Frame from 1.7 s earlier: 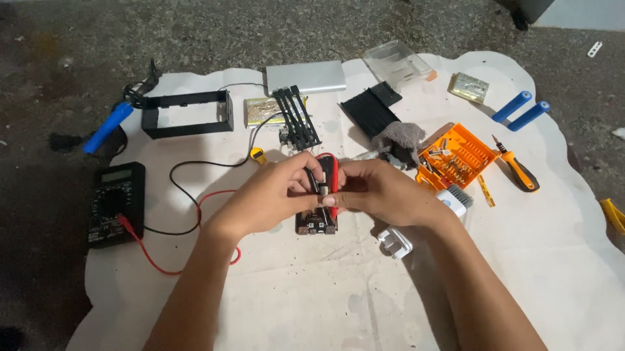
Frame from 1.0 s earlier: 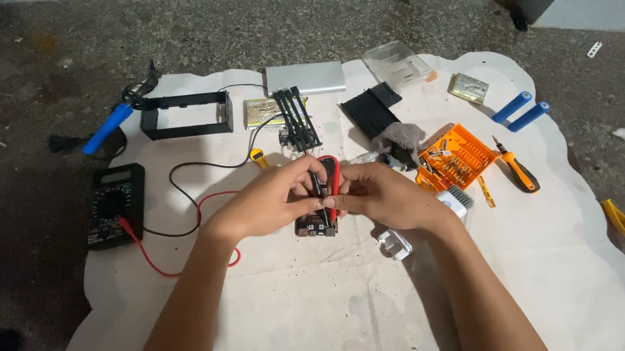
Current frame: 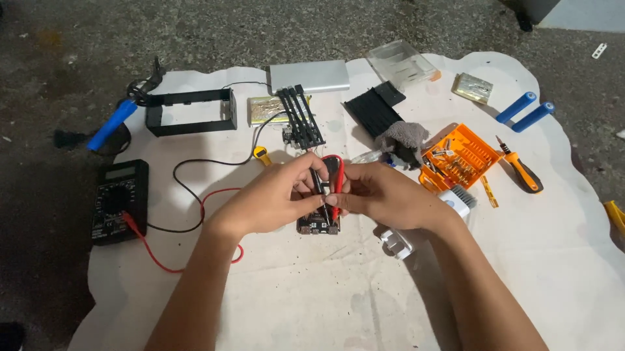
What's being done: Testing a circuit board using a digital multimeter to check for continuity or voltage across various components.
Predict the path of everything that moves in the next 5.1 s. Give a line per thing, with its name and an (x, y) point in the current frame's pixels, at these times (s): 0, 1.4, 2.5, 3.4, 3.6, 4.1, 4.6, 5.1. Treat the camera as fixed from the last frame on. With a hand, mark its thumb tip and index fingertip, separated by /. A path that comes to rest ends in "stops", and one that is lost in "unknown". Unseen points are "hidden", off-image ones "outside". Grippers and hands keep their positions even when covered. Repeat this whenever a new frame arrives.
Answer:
red multimeter probe: (338, 190) (324, 190) (321, 195) stops
black multimeter probe: (318, 190) (301, 195) (305, 195) stops
left hand: (321, 204)/(325, 178) (301, 198)/(305, 179) (305, 201)/(311, 178) (313, 202)/(313, 178) (313, 205)/(312, 179) (312, 202)/(313, 176) stops
right hand: (326, 201)/(334, 205) (316, 189)/(312, 197) (311, 199)/(310, 201) (312, 199)/(310, 200) (311, 199)/(308, 197) stops

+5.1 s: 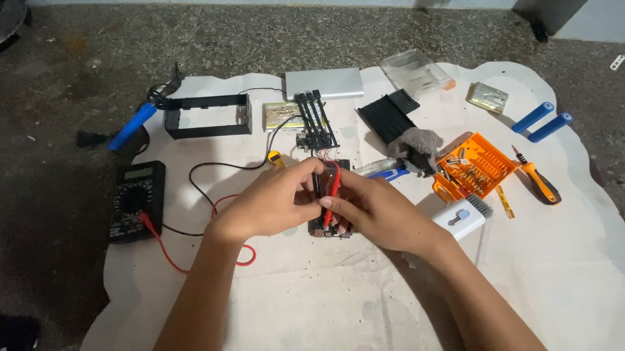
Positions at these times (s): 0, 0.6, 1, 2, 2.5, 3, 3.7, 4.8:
left hand: (325, 205)/(325, 181) (320, 200)/(322, 183) (326, 197)/(306, 172) (322, 208)/(318, 194) (318, 205)/(317, 194) (318, 204)/(318, 195) stops

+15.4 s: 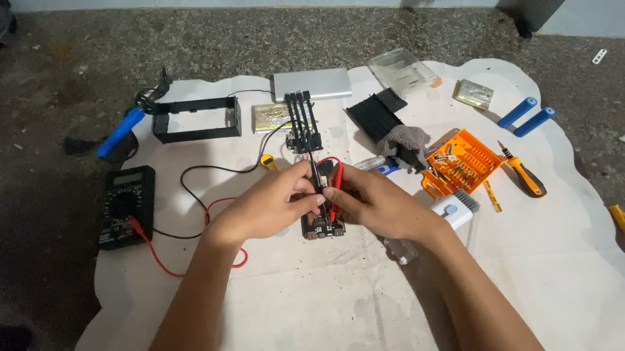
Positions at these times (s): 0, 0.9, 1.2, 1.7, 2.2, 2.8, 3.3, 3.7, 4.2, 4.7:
left hand: (319, 203)/(320, 191) (320, 202)/(322, 192) (321, 202)/(322, 190) (320, 202)/(320, 192) (311, 199)/(310, 189) (308, 203)/(310, 195) (309, 202)/(307, 195) (310, 199)/(310, 190) (311, 197)/(313, 186) (314, 199)/(314, 187)
right hand: (324, 193)/(325, 201) (324, 194)/(325, 200) (325, 194)/(324, 199) (324, 194)/(324, 200) (322, 197)/(321, 199) (321, 198)/(321, 198) (323, 194)/(322, 197) (325, 189)/(324, 189) stops

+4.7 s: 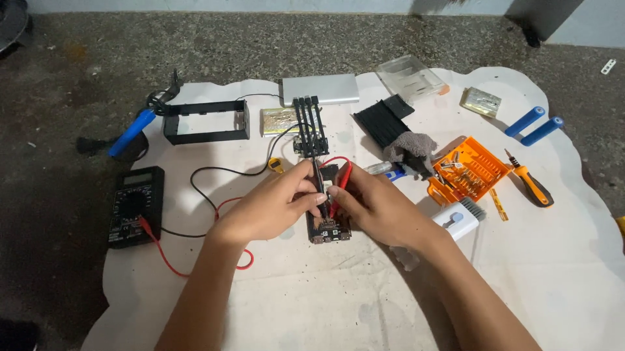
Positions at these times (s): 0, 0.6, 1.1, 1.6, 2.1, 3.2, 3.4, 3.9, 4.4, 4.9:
red multimeter probe: (341, 189) (341, 190) (342, 189) (342, 190) (341, 191) (345, 180) (357, 166) (365, 169) (363, 187) (366, 198)
black multimeter probe: (319, 186) (316, 187) (313, 187) (317, 186) (319, 188) (304, 162) (303, 152) (302, 158) (314, 186) (331, 198)
black digital multimeter: (137, 207) (137, 207) (137, 207) (137, 207) (137, 207) (137, 207) (137, 204) (159, 197) stops
left hand: (320, 203)/(320, 191) (316, 202)/(318, 193) (317, 200)/(317, 191) (318, 200)/(318, 188) (316, 201)/(319, 189) (306, 173)/(300, 161) (309, 163)/(303, 159) (305, 173)/(303, 165) (321, 199)/(324, 192) (340, 211)/(345, 200)
right hand: (332, 192)/(330, 193) (334, 191)/(332, 193) (334, 190)/(334, 193) (333, 191)/(331, 194) (331, 193)/(330, 195) (342, 181)/(344, 183) (357, 162)/(355, 173) (345, 179)/(347, 175) (362, 194)/(355, 193) (357, 209)/(349, 210)

